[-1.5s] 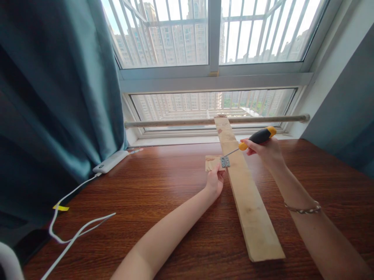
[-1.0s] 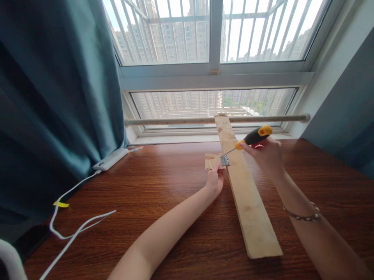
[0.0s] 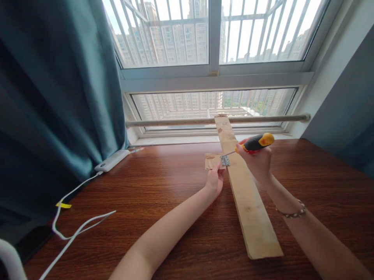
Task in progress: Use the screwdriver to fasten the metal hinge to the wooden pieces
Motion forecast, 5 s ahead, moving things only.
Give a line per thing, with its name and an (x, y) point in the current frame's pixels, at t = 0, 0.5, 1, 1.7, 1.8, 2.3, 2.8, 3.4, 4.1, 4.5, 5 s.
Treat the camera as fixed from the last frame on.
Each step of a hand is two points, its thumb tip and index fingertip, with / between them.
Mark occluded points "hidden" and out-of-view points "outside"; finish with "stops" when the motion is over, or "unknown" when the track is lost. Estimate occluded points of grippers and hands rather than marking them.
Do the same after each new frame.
black and yellow screwdriver: hidden hidden hidden hidden hidden hidden hidden (247, 143) (265, 136) (261, 158) (258, 167)
right hand: (238, 145)/(241, 147) (237, 147)/(242, 147) (243, 142)/(247, 148) (240, 153)/(240, 141) (242, 153)/(241, 141) (240, 146)/(245, 149) (241, 151)/(244, 146) (244, 140)/(250, 141) (272, 129)/(279, 134) (257, 153)/(262, 148) (253, 166)/(256, 161)

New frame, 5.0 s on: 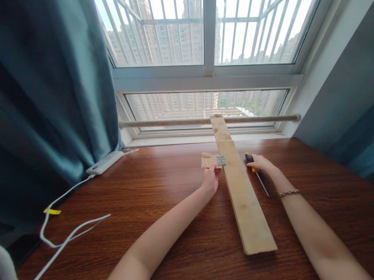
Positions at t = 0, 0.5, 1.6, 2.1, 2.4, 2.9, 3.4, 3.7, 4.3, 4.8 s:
right hand: (248, 165)/(251, 160) (242, 150)/(245, 149) (218, 155)/(220, 156) (219, 157)/(220, 157) (220, 156)/(220, 157) (224, 149)/(224, 151) (224, 155)/(225, 156) (221, 165)/(221, 163) (220, 164)/(220, 163) (219, 163)/(220, 163)

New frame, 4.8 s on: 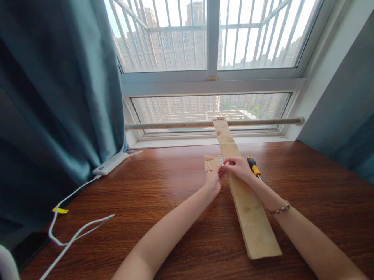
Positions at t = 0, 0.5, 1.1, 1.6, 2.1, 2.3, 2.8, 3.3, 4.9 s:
black and yellow screwdriver: (255, 168) (255, 168) (255, 168) (255, 168) (255, 168) (254, 167) (254, 167) (283, 136) (255, 143)
small square wooden piece: (212, 163) (213, 164) (208, 166) (172, 183) (152, 187) (153, 185) stops
left hand: (223, 164)/(223, 163) (221, 166)/(220, 163) (216, 168)/(216, 166) (182, 185)/(180, 184) (155, 186)/(155, 184) (149, 189)/(154, 185) (204, 174)/(206, 175) (224, 155)/(229, 159) unknown
right hand: (222, 165)/(223, 165) (230, 155)/(231, 157) (229, 160)/(232, 160) (185, 185)/(189, 186) (200, 180)/(201, 181) (238, 161)/(237, 163) (251, 171)/(261, 170) (276, 133)/(279, 141) (249, 145)/(252, 148)

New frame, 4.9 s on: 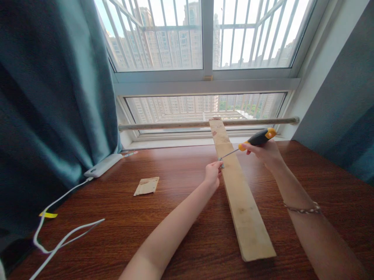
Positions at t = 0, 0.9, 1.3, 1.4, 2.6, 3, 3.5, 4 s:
black and yellow screwdriver: (250, 143) (251, 143) (252, 144) (252, 144) (252, 142) (267, 145) (249, 168) (249, 167)
right hand: (243, 145)/(246, 148) (245, 141)/(247, 147) (244, 143)/(249, 148) (244, 143)/(248, 148) (245, 141)/(252, 150) (260, 144)/(264, 149) (245, 168)/(252, 169) (228, 155)/(228, 156)

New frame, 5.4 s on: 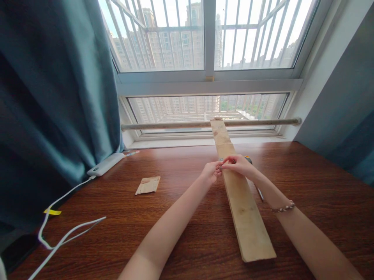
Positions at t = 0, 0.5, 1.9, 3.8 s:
small metal hinge: (221, 163) (222, 162) (148, 180) (155, 179)
bunch of small screws: hidden hidden (199, 180) (166, 180)
left hand: (223, 163)/(224, 162) (226, 163)/(225, 163) (154, 182)/(150, 183) (159, 178)/(158, 175)
right hand: (225, 163)/(225, 163) (224, 165)/(223, 165) (195, 177)/(199, 179) (169, 167)/(165, 171)

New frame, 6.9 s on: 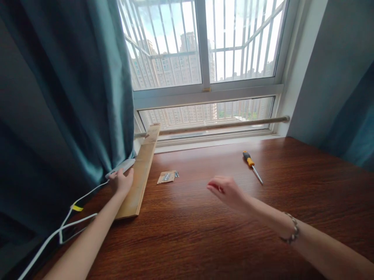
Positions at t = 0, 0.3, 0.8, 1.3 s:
black and yellow screwdriver: (250, 161) (250, 161) (219, 178) (193, 187)
left hand: (134, 169)/(127, 167) (161, 174)/(159, 164) (203, 191)/(205, 176) (196, 186)/(191, 191)
right hand: (214, 188)/(213, 193) (248, 164)/(254, 164) (226, 182)/(229, 185) (222, 175)/(223, 180)

